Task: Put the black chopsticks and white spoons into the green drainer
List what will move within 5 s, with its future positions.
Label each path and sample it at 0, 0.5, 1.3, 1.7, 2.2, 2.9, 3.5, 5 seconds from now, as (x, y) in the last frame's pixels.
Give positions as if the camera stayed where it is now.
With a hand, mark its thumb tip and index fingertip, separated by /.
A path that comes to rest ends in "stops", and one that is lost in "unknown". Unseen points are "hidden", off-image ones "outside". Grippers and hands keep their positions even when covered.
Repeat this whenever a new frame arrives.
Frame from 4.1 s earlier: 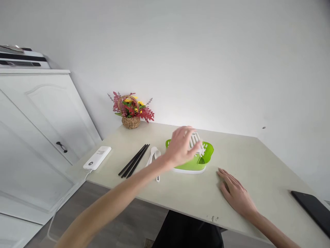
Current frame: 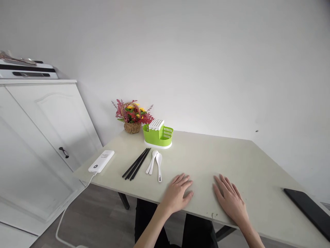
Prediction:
bunch of black chopsticks: (137, 164) (137, 164) (138, 163) (138, 163) (139, 161) (138, 159) (137, 160) (133, 158)
left hand: (193, 194)/(195, 182) (193, 197)/(195, 187) (137, 171)/(130, 164) (135, 169)/(132, 169) (133, 176)/(135, 168) (133, 176)/(134, 166) (128, 175)/(132, 169) (132, 169)/(131, 171)

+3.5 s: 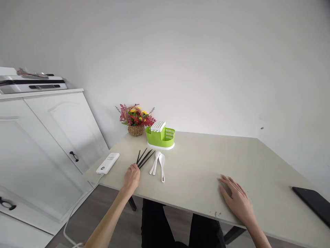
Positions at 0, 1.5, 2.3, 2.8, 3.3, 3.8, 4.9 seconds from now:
bunch of black chopsticks: (141, 162) (137, 159) (135, 158) (168, 160) (181, 170) (184, 171) (182, 175)
left hand: (133, 176)/(136, 170) (135, 170)/(135, 172) (135, 168)/(136, 172) (164, 171)/(164, 175) (175, 180)/(174, 177) (179, 184)/(179, 177) (160, 164)/(154, 161)

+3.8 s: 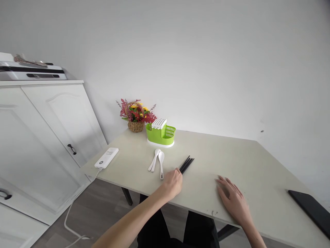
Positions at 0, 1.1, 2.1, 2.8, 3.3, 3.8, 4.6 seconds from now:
bunch of white spoons: (157, 161) (157, 158) (166, 157) (207, 170) (209, 173) (207, 174) (205, 176)
left hand: (177, 181)/(178, 175) (159, 161)/(153, 158) (165, 159)/(162, 165) (207, 172)/(200, 175) (208, 175)/(203, 176) unknown
right hand: (219, 188)/(216, 182) (219, 188)/(216, 181) (219, 188)/(216, 182) (220, 188)/(216, 181) (219, 188)/(216, 182) (220, 188)/(216, 181) (223, 186)/(224, 179)

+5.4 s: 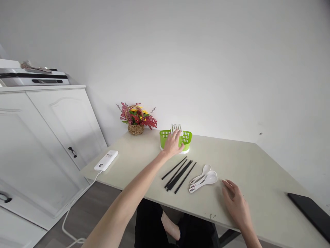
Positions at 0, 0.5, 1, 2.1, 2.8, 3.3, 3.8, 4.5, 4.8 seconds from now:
green drainer with white rack: (176, 140) (199, 144) (203, 146) stops
left hand: (183, 143)/(181, 130) (206, 146)/(208, 136) (165, 157)/(167, 156) (167, 175)/(166, 173) (170, 179)/(168, 174) (167, 176)/(167, 174) stops
right hand: (224, 188)/(225, 181) (224, 188)/(224, 182) (225, 189)/(224, 184) (226, 189)/(223, 186) (226, 189)/(223, 186) stops

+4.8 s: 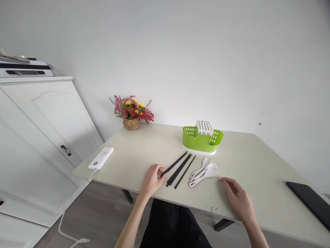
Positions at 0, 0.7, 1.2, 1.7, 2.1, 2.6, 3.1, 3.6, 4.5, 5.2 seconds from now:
pair of black chopsticks: (174, 164) (174, 164) (174, 164) (173, 165) (173, 164) (173, 165) (168, 162) (168, 163) (168, 164) (167, 157)
left hand: (165, 174)/(165, 170) (165, 174)/(165, 171) (165, 174)/(165, 171) (165, 174)/(165, 172) (165, 174)/(165, 172) (166, 173)/(164, 173) (161, 169)/(158, 171) (160, 169)/(157, 172) (159, 169)/(157, 172) (158, 169)/(159, 175)

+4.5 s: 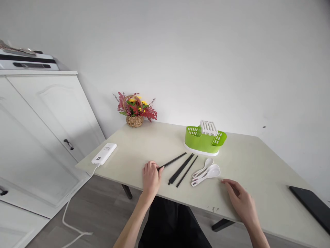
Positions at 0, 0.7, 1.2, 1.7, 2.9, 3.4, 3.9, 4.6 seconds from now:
pair of black chopsticks: (171, 162) (170, 155) (195, 159) (199, 141) (196, 122) stops
left hand: (161, 167)/(159, 169) (160, 166)/(161, 172) (174, 173)/(172, 182) (178, 150)/(177, 159) (177, 135)/(177, 141) (177, 137)/(177, 142) stops
right hand: (227, 184)/(224, 182) (227, 184)/(225, 182) (214, 167)/(209, 164) (211, 126)/(205, 133) (198, 114)/(197, 120) (197, 116)/(198, 121) (197, 116)/(199, 121) (201, 115)/(202, 113)

